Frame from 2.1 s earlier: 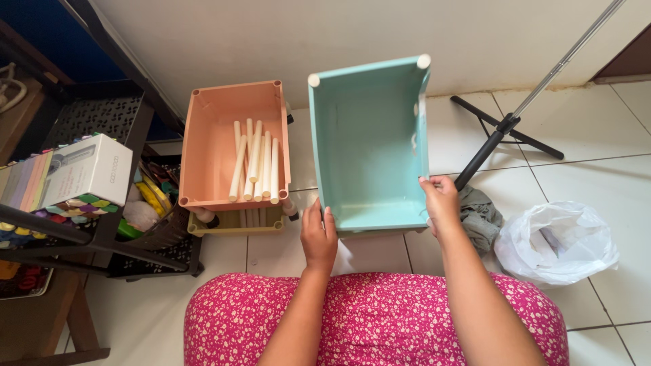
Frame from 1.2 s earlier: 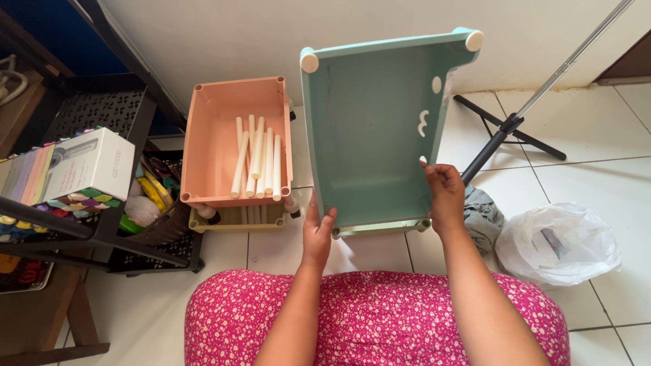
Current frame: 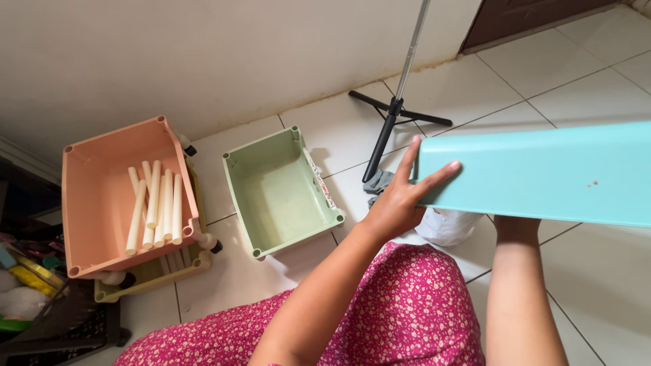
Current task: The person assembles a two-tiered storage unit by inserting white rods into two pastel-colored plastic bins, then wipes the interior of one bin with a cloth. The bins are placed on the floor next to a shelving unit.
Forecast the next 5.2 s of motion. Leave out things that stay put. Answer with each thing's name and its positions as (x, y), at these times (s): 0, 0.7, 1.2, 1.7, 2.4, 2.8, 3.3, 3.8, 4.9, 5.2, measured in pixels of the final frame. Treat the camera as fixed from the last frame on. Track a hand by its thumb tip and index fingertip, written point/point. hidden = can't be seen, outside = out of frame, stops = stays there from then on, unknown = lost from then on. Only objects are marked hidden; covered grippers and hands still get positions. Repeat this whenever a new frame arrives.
light blue plastic bin: (539, 175) (380, 74) (98, 143) (123, 183) (106, 188) (108, 194) stops
light green plastic bin: (281, 192) (281, 192) (281, 192) (281, 192) (281, 192) (281, 192) (283, 194) (282, 209) (279, 222) (278, 221)
gray cloth: (378, 185) (378, 185) (378, 185) (389, 203) (260, 165) (296, 201) (300, 200) (286, 227) (289, 225) (274, 181)
left hand: (426, 197)/(459, 168) (306, 167)/(284, 127) (20, 218)/(33, 208) (40, 237)/(64, 238) (51, 256)/(18, 256) (239, 243)/(239, 235) (277, 260)/(285, 247) (276, 276)/(285, 261) (293, 225)/(298, 212) (282, 199)/(272, 183)
right hand: (497, 164)/(506, 151) (437, 134)/(444, 111) (370, 192)/(371, 192) (377, 207)/(386, 211) (314, 160)/(309, 138) (348, 179)/(346, 178) (329, 177)/(335, 174) (330, 225)/(345, 199) (314, 272)/(335, 223) (314, 272)/(333, 222)

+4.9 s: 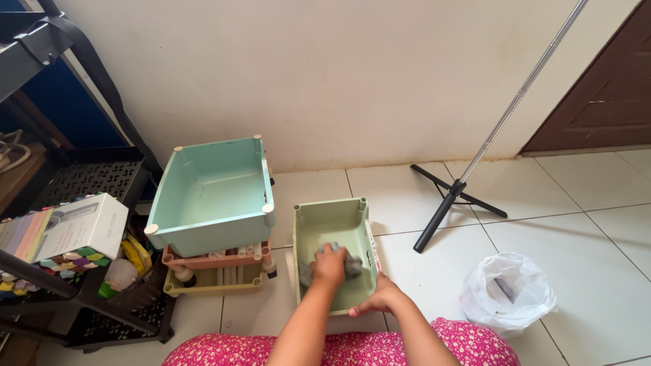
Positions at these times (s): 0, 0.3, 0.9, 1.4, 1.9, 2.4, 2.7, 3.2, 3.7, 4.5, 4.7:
gray cloth: (334, 264) (337, 220) (331, 235) (330, 240) (330, 243) (339, 246) (345, 249) (346, 245) (344, 251) (354, 242) (353, 246)
left hand: (338, 265)/(344, 254) (339, 237)/(336, 221) (332, 258)/(343, 240) (339, 278)/(342, 260) (346, 278)/(336, 274) (361, 283)/(344, 265) (352, 285)/(344, 269) (330, 264)/(312, 250) (329, 273)/(329, 262) (353, 277)/(344, 271) (349, 276)/(340, 273)
right hand: (352, 314)/(378, 273) (353, 314)/(377, 273) (352, 313)/(382, 271) (347, 282)/(350, 262) (351, 272)/(354, 270) (371, 254)/(366, 257) (379, 254)/(371, 255) (362, 251)/(369, 235) (352, 279)/(355, 266) (354, 279)/(361, 272) (352, 279)/(357, 268)

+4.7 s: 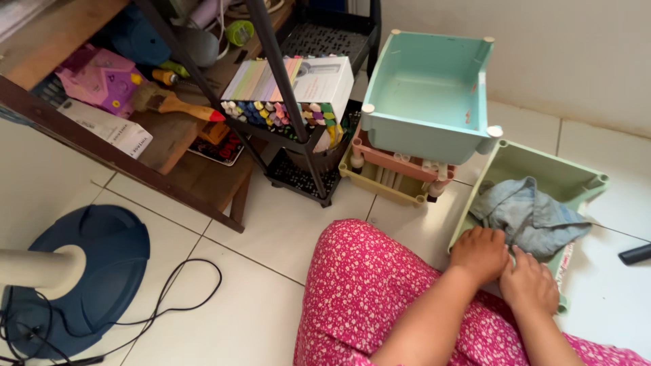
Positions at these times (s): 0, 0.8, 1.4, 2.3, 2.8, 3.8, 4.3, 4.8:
light green plastic bin: (529, 219) (529, 219) (531, 209) (536, 209) (541, 215) outside outside outside
gray cloth: (529, 217) (522, 214) (502, 209) (494, 223) (518, 194) (491, 258) (561, 252) (548, 249)
left hand: (506, 244)/(496, 235) (493, 234)/(500, 220) (529, 243)/(534, 210) (513, 228)/(525, 218) (521, 214)/(533, 195) (498, 275)/(522, 264) (568, 259)/(581, 248) (560, 260)/(571, 243)
right hand: (508, 249)/(516, 240) (531, 260)/(557, 245) (534, 275)/(557, 251) (544, 274)/(554, 249) (508, 258)/(517, 243) outside outside outside

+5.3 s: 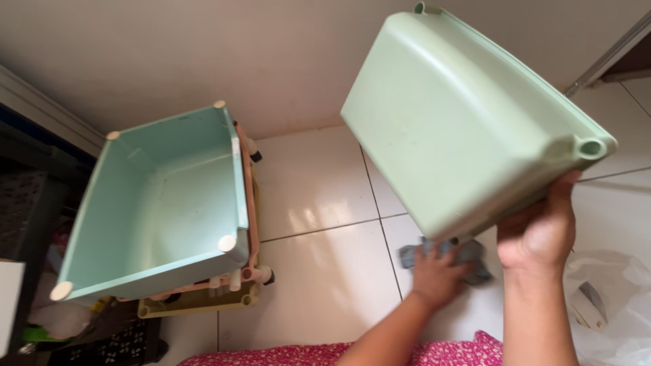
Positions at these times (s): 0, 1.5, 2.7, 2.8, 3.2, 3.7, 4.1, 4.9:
light green plastic bin: (468, 122) (413, 293) (455, 281) (433, 283) (374, 269) (378, 255) (371, 259) (350, 250)
gray cloth: (446, 260) (318, 226) (386, 324) (396, 276) (386, 242) (380, 310) (383, 260) (393, 277)
left hand: (463, 283)/(471, 268) (357, 219)/(291, 188) (411, 309)/(360, 256) (414, 260)/(365, 223) (410, 229)/(399, 202) (376, 319)/(425, 309) (414, 261)/(421, 223) (446, 277)/(447, 239)
right hand: (579, 175)/(544, 146) (381, 326)/(428, 321) (546, 355)/(566, 276) (529, 351)/(538, 276) (489, 337)/(478, 267) (498, 316)/(480, 263) (488, 318)/(467, 272) (464, 296)/(444, 265)

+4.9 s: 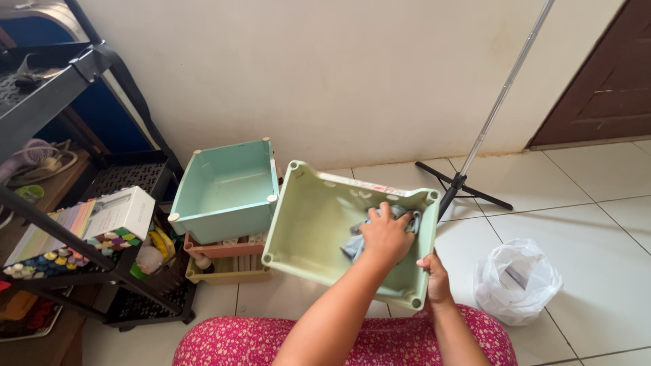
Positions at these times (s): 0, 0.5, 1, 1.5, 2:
light green plastic bin: (352, 233) (360, 235) (373, 226) (377, 233) (385, 229)
gray cloth: (376, 234) (385, 256) (346, 240) stops
left hand: (408, 236)/(409, 217) (415, 277)/(413, 263) (365, 264)/(362, 253) (327, 219)/(309, 189) (314, 252)/(318, 249)
right hand: (424, 261)/(412, 246) (424, 250)/(418, 230) (438, 249)/(428, 232) (441, 249)/(435, 226) (454, 235)/(445, 225)

